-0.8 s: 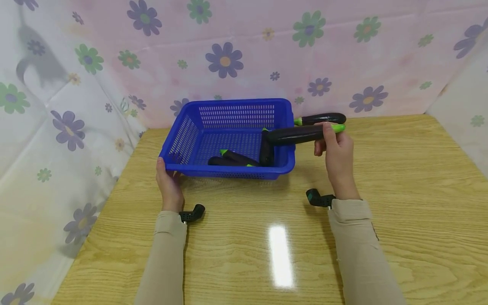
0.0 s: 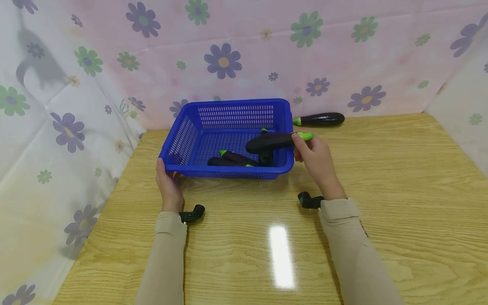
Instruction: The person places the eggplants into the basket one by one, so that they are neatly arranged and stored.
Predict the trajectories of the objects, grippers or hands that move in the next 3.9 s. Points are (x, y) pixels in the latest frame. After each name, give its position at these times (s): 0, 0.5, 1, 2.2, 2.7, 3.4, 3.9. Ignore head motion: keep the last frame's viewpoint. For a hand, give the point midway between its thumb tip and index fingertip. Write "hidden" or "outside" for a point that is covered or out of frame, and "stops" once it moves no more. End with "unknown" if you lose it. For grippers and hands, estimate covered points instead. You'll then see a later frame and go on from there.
right hand: (301, 142) (298, 141) (298, 141) (296, 138) (289, 140) (291, 144) (292, 139)

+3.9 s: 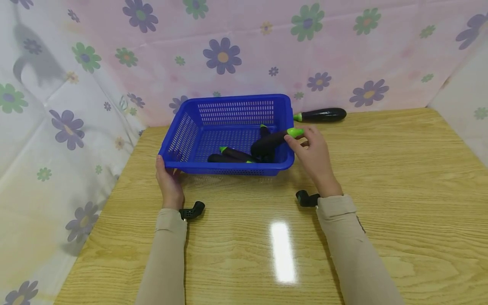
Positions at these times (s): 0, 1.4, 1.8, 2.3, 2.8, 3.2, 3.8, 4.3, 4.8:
dark purple eggplant with green stem: (273, 141) (270, 142) (270, 142) (270, 142) (269, 140) (269, 141) (269, 141) (240, 146) (240, 146)

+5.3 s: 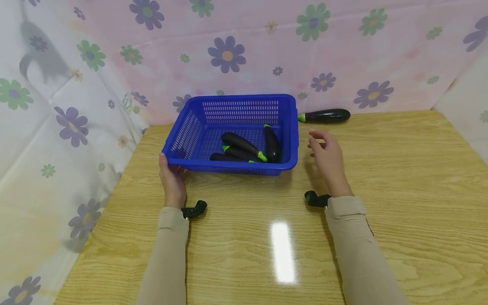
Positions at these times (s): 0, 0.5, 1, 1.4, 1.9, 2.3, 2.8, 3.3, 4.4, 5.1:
dark purple eggplant with green stem: (326, 116) (326, 116) (326, 116) (326, 116) (326, 116) (314, 116) (309, 121) (310, 126) (317, 127) (307, 121)
right hand: (315, 134) (315, 142) (329, 131) (350, 120) (344, 114) (339, 116) (328, 121) (337, 127) (350, 129) (340, 126)

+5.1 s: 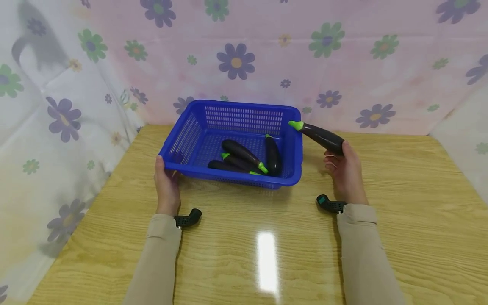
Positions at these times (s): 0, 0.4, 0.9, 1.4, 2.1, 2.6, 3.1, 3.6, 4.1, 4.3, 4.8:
dark purple eggplant with green stem: (319, 136) (304, 138) (292, 142) (290, 141) (286, 140) (289, 137) (311, 123) (315, 122) (322, 130) (328, 136) (331, 138)
right hand: (345, 143) (330, 144) (319, 144) (318, 144) (313, 145) (314, 144) (319, 148) (316, 147) (309, 151) stops

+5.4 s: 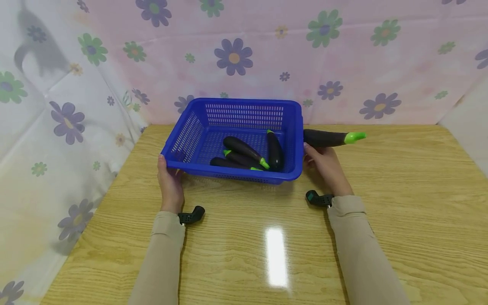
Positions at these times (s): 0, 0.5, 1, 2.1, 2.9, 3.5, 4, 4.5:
dark purple eggplant with green stem: (330, 139) (335, 121) (333, 119) (310, 101) (291, 111) (285, 124) (256, 143) (256, 143)
right hand: (310, 145) (317, 136) (315, 134) (311, 128) (306, 131) (304, 131) (303, 130) (311, 130)

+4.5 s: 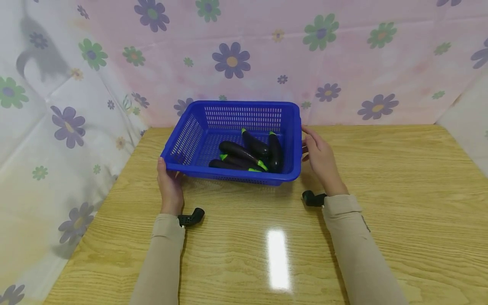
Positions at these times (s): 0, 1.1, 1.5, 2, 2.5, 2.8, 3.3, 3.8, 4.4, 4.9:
dark purple eggplant with green stem: hidden hidden (304, 151) (309, 140) (317, 133) (327, 130) (340, 125) (330, 127) (306, 130) (300, 130)
right hand: (309, 130) (296, 150) (301, 153) (324, 138) (339, 127) (355, 124) (375, 124) (367, 123) (339, 123) (331, 126)

